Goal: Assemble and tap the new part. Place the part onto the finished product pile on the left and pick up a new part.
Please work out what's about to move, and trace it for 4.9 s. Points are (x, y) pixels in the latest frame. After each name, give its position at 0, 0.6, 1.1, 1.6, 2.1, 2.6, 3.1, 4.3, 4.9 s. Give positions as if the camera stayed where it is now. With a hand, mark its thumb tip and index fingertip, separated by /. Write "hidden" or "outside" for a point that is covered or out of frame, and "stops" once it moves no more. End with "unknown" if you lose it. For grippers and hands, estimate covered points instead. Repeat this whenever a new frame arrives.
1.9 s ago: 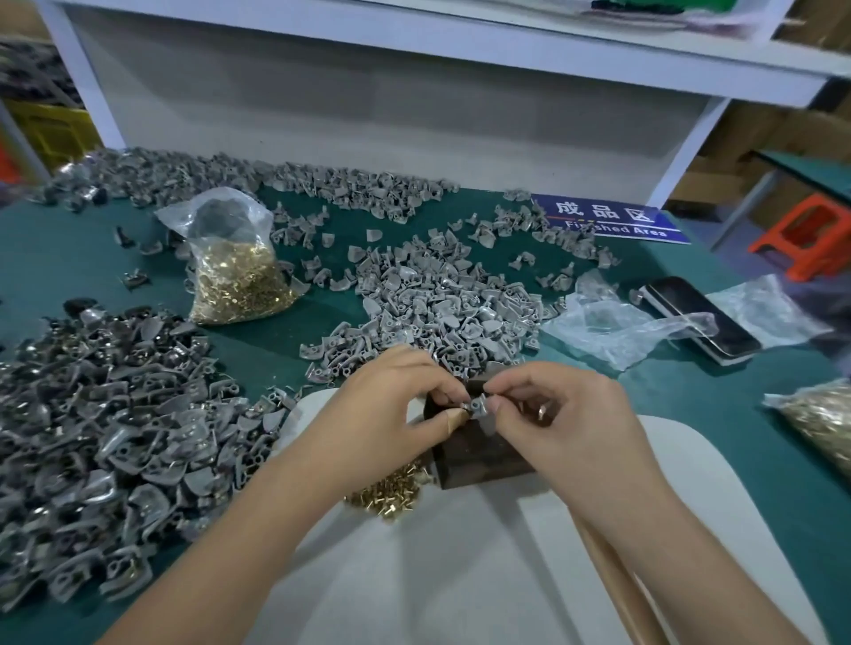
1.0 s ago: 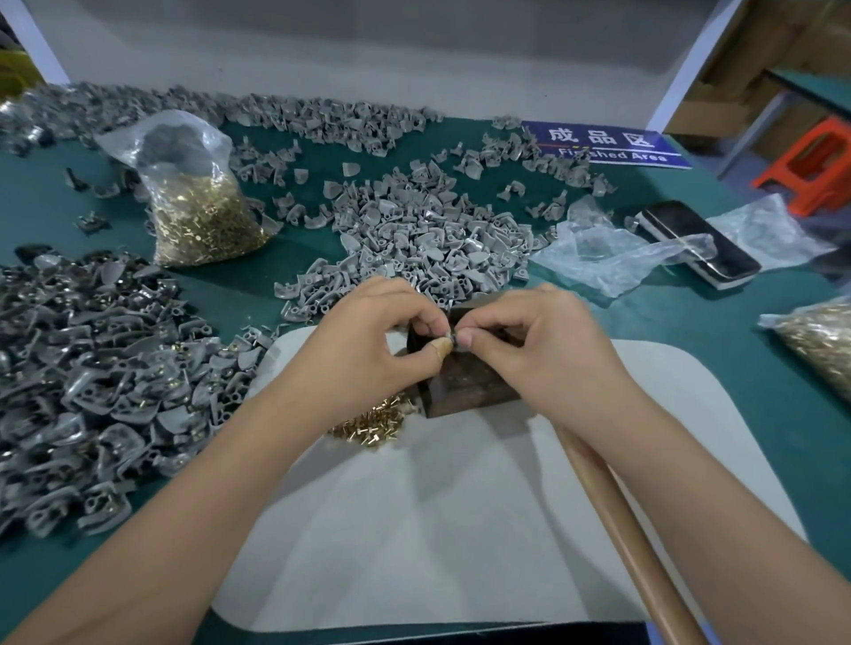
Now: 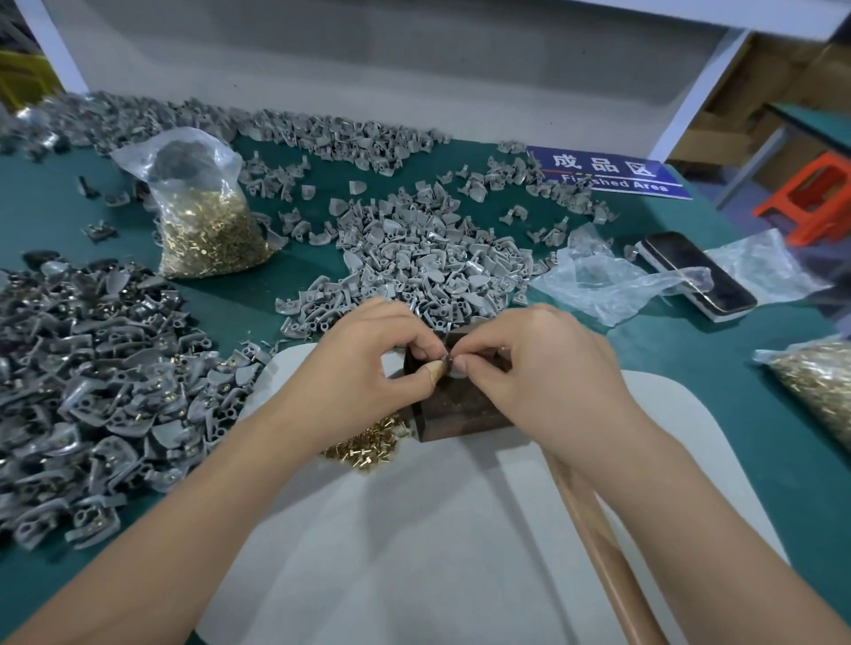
wooden-handled hammer: (576, 495) (576, 495) (576, 495) (577, 507) (590, 362) (566, 384) (563, 372) (533, 390) (586, 469)
small gray plastic part: (451, 364) (447, 368) (451, 363) (457, 368) (457, 367) (459, 367) (458, 367) (281, 359) (240, 360)
left hand: (439, 364)/(439, 363) (437, 367)/(437, 362) (441, 363)/(443, 360) (446, 365)/(445, 361) (449, 364)/(444, 364) (454, 367)/(449, 366) (451, 368)/(445, 370) (264, 361)/(262, 368) (218, 360)/(220, 363)
right hand: (455, 355)/(448, 352) (467, 360)/(461, 378) (461, 358)/(464, 370) (483, 367)/(499, 338) (555, 306)/(555, 343) (536, 334)/(534, 366) (534, 326)/(537, 359) (485, 347)/(483, 318) (289, 405)/(298, 411)

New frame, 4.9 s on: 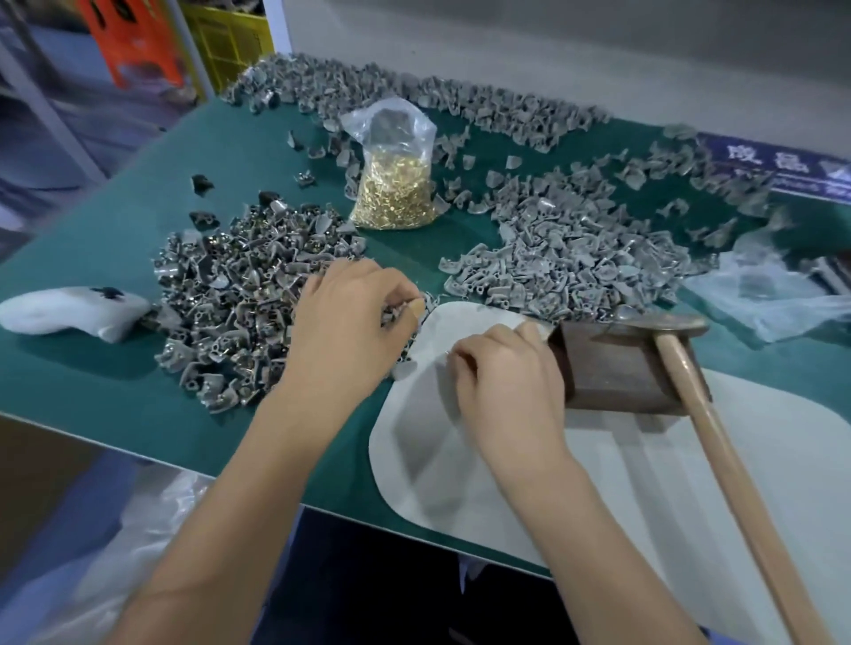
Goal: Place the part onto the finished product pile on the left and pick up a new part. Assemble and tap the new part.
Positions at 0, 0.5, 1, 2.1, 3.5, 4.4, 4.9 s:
small gray plastic part: hidden hidden hidden (583, 336) (629, 361) (616, 356) (616, 355)
left hand: (413, 301)/(413, 304) (459, 274)/(452, 257) (457, 279)/(462, 267) (577, 347)/(603, 343) (631, 358)/(627, 344) (603, 352)/(600, 348) (601, 350)/(600, 345)
right hand: (456, 349)/(456, 356) (516, 360)/(521, 362) (681, 425)/(672, 400) (623, 452)/(638, 432) (611, 448)/(612, 445) (612, 440)/(605, 437) (608, 441)/(601, 443)

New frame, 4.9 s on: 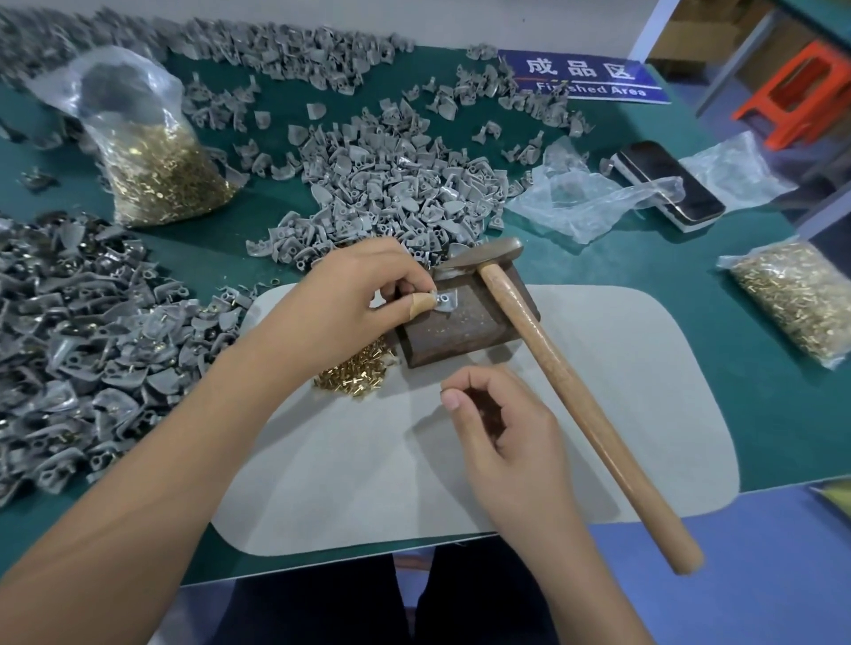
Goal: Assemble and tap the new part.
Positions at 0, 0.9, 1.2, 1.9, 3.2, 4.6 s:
wooden-handled hammer: (572, 392) (572, 392) (572, 392) (572, 392) (572, 392) (522, 292)
left hand: (429, 299)/(429, 294) (431, 299)/(432, 294) (417, 287)/(419, 284) (418, 290)/(422, 285) (422, 296)/(417, 297) (425, 294)/(425, 293)
right hand: (453, 391)/(444, 396) (458, 372)/(450, 374) (460, 283)/(451, 275) (442, 281)/(428, 280) (441, 282)/(432, 298) (522, 292)/(526, 279)

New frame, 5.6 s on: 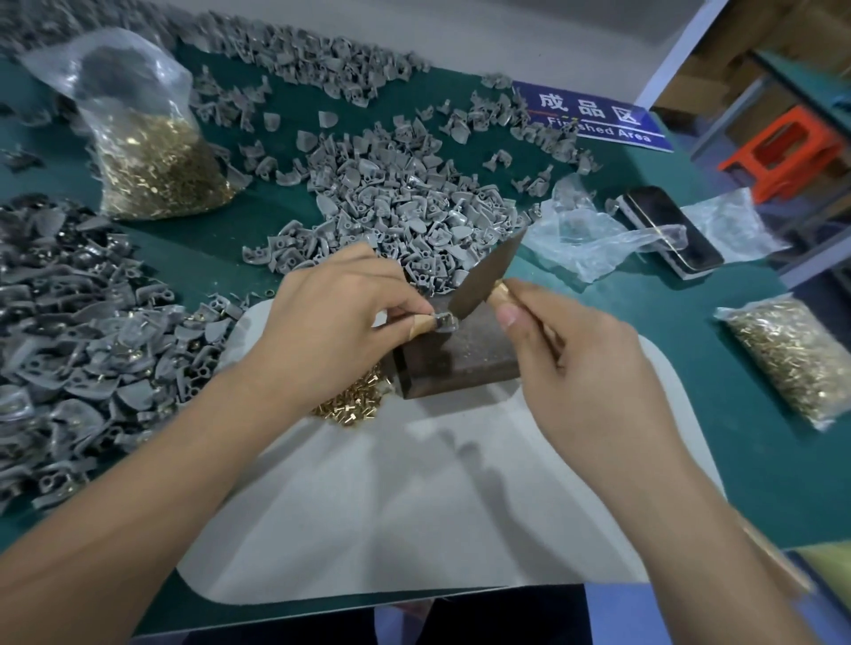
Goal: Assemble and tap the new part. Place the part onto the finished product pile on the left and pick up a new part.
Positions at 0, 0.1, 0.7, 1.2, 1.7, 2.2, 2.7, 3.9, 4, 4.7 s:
wooden-handled hammer: (539, 326) (560, 304) (548, 281) (514, 326) (574, 416) stops
small gray plastic part: (445, 322) (446, 320) (445, 321) (396, 243) (230, 329) hidden hidden hidden hidden hidden
small gray plastic part: hidden hidden hidden hidden hidden hidden (268, 263) (328, 341) (326, 334) (397, 329)
left hand: (436, 321)/(434, 316) (437, 323)/(435, 316) (432, 321)/(430, 316) (393, 246)/(389, 254) (208, 331)/(218, 326) (138, 312)/(131, 314) (140, 275)/(155, 285) (296, 304)/(301, 300) (297, 306)/(292, 300) (303, 308)/(294, 303)
right hand: (515, 298)/(500, 290) (544, 280)/(523, 271) (549, 285)/(531, 242) (505, 340)/(511, 303) (247, 328)/(236, 324) (238, 250)/(242, 245) (257, 259)/(277, 274) (338, 326)/(343, 326) (329, 315)/(328, 319) (360, 299)/(362, 304)

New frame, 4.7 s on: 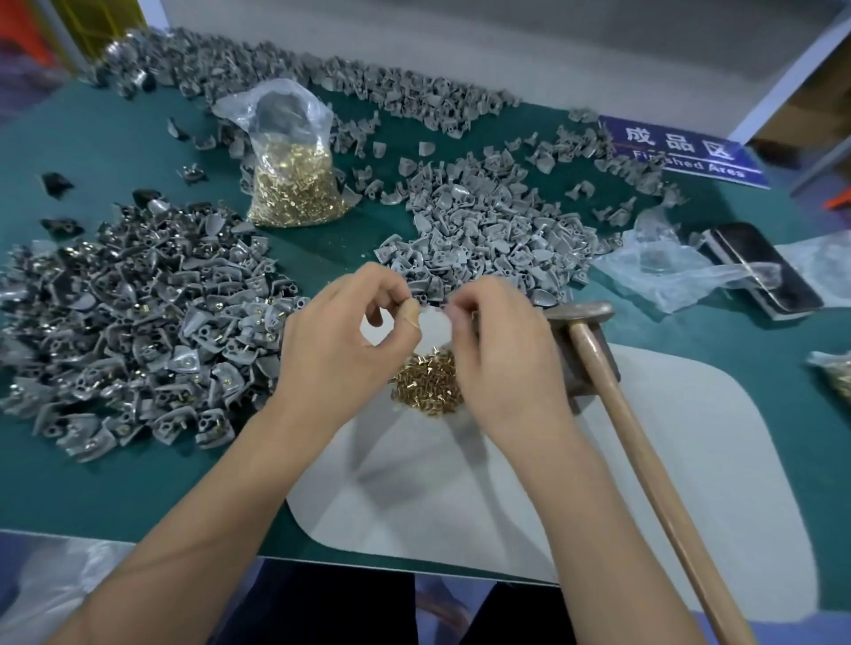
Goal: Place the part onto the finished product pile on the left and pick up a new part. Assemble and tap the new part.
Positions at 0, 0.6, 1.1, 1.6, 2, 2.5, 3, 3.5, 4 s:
wooden-handled hammer: (641, 455) (641, 455) (641, 455) (641, 455) (641, 455) (641, 455) (641, 455) (641, 455) (587, 349)
small gray plastic part: (482, 335) (545, 336) (522, 348) stops
left hand: (410, 307)/(404, 303) (528, 333)/(537, 324) (506, 340)/(512, 333) (506, 343)/(507, 336) (508, 343)/(507, 339) (498, 341)/(497, 338) (502, 342)/(505, 341) stops
right hand: (455, 305)/(455, 310) (602, 331)/(597, 329) (566, 338)/(562, 332) (525, 340)/(521, 342) (526, 346)/(518, 346) (531, 340)/(525, 353) (534, 347)/(530, 363) (529, 346)/(523, 359) (587, 350)/(605, 335)

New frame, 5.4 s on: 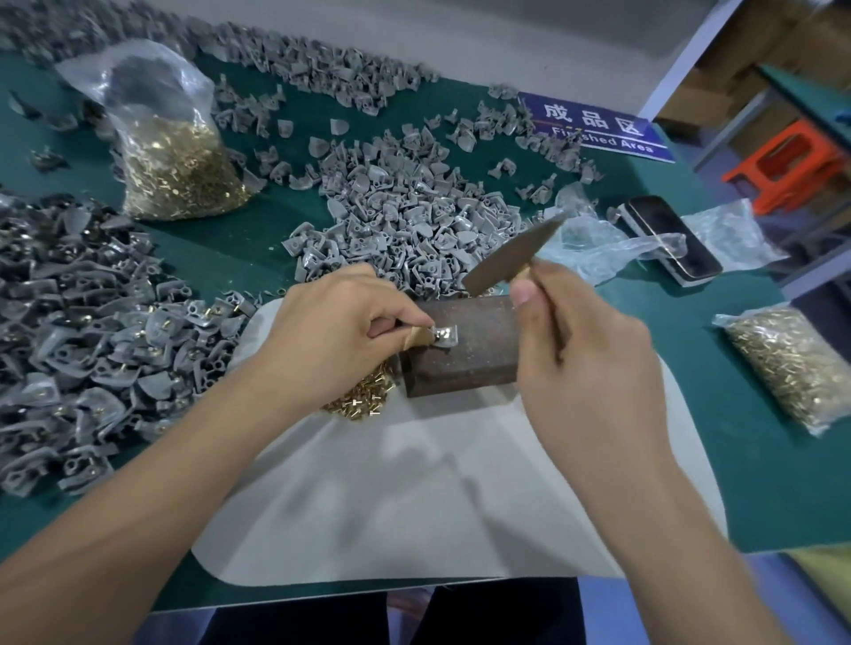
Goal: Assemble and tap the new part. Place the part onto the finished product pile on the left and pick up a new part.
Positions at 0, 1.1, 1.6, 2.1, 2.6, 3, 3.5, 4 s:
wooden-handled hammer: (545, 313) (511, 328) (554, 411) stops
small gray plastic part: (444, 335) (423, 296) (330, 305) (115, 325) hidden hidden hidden hidden
left hand: (430, 334)/(436, 327) (409, 290)/(405, 301) (308, 301)/(319, 297) (94, 339)/(96, 310) (304, 391)/(312, 348) (315, 384)/(320, 379) (321, 383)/(318, 373) (313, 382)/(309, 381)
right hand: (528, 285)/(511, 285) (515, 366)/(512, 314) (347, 309)/(342, 302) (157, 311)/(152, 316) (358, 350)/(350, 351) (363, 373)/(356, 367) (361, 382)/(351, 378) (356, 385)/(348, 383)

